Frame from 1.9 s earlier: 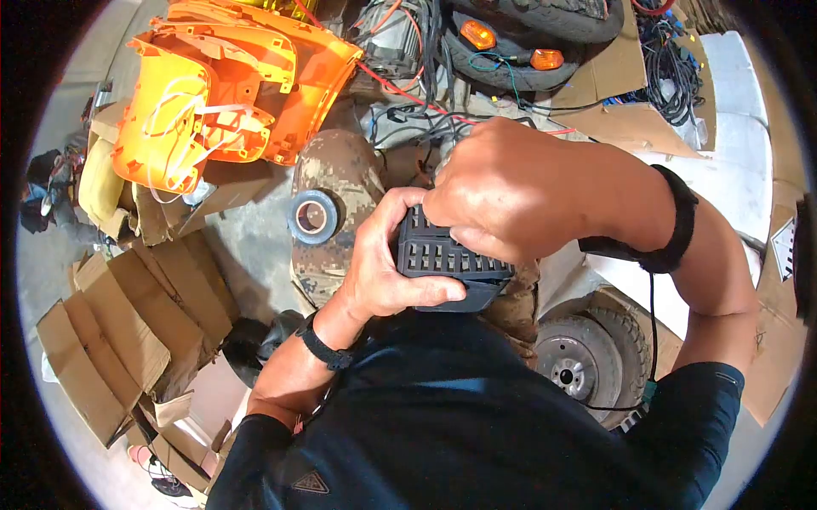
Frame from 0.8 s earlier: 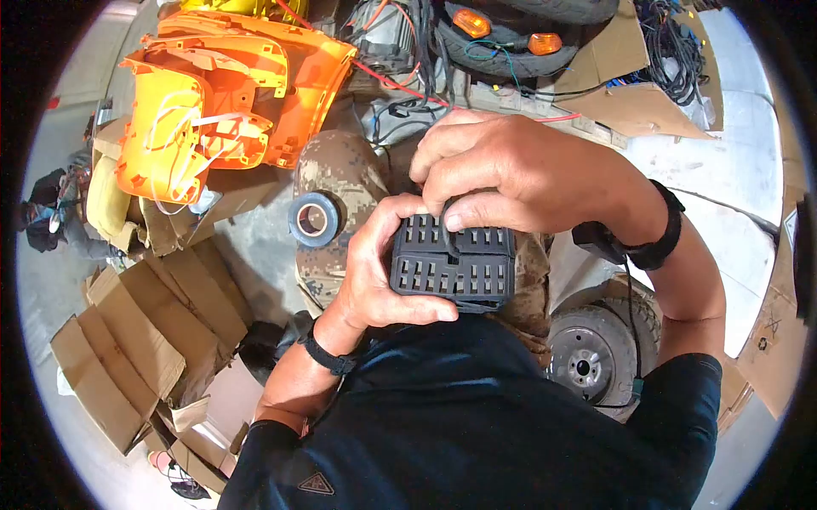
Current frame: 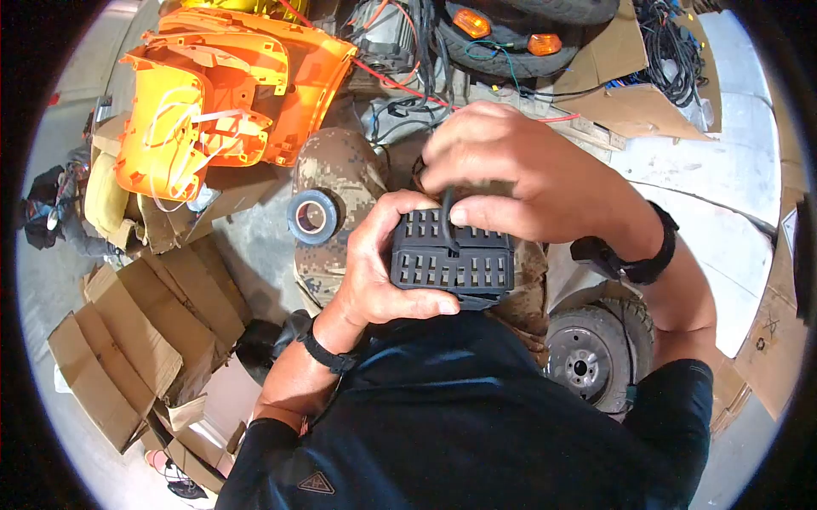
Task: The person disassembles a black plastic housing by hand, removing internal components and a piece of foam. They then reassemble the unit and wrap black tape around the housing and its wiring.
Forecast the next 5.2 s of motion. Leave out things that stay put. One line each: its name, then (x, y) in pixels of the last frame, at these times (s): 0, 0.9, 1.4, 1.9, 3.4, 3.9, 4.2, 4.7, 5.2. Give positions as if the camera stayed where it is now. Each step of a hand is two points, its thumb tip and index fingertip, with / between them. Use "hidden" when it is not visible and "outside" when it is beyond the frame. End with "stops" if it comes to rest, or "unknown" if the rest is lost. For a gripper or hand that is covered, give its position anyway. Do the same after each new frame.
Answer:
black vented plastic housing with cable: (453, 259) (440, 254) (419, 252) (404, 265) (416, 258) (437, 254) (438, 255) (435, 255) (431, 253)
roll of black tape: (311, 217) (311, 217) (311, 217) (311, 217) (510, 247) (506, 212) (498, 201) (501, 202) (508, 214)
left hand: (453, 307)/(430, 206) (438, 285)/(401, 194) (413, 257)/(384, 189) (398, 247)/(379, 196) (382, 244)/(376, 186) (401, 260)/(391, 184) (403, 268)/(393, 187) stops
right hand: (471, 221)/(449, 177) (454, 285)/(473, 189) (430, 239)/(446, 168) (420, 239)/(425, 165) (502, 280)/(503, 207) (497, 238)/(504, 178) (499, 226)/(492, 167) (505, 227)/(483, 174) (511, 242)/(493, 187)

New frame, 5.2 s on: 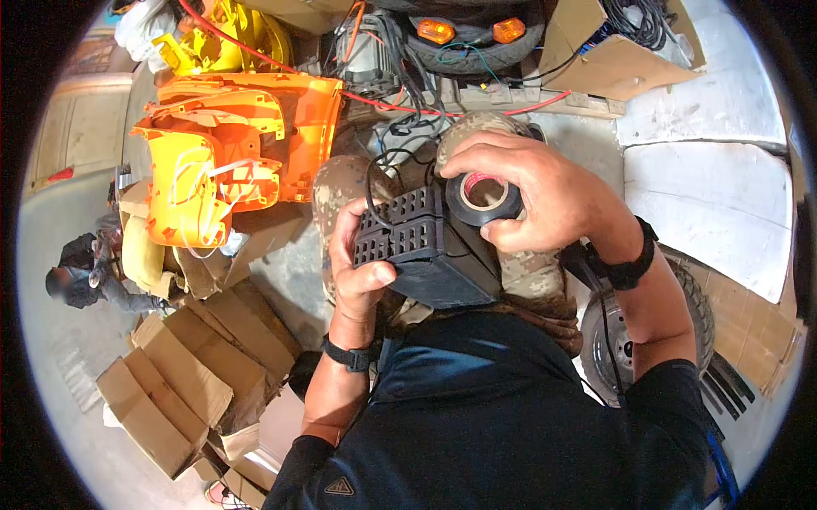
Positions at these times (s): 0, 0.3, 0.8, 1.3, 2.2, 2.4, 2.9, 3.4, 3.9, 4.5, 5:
left hand: (391, 267)/(380, 199) (392, 271)/(381, 200) (394, 276)/(384, 202) (395, 276)/(385, 202) (397, 266)/(382, 198) (392, 260)/(381, 196) (395, 269)/(384, 202) (399, 267)/(387, 197) (400, 268)/(387, 195) (400, 264)/(386, 196) (399, 247)/(386, 190)
right hand: (492, 223)/(458, 174) (494, 209)/(465, 161) (496, 208)/(449, 172) (493, 229)/(449, 184) (490, 233)/(444, 187) (489, 238)/(439, 174) (497, 224)/(439, 169) (492, 229)/(421, 175) (494, 234)/(429, 178) (505, 235)/(435, 175) (497, 244)/(424, 166)

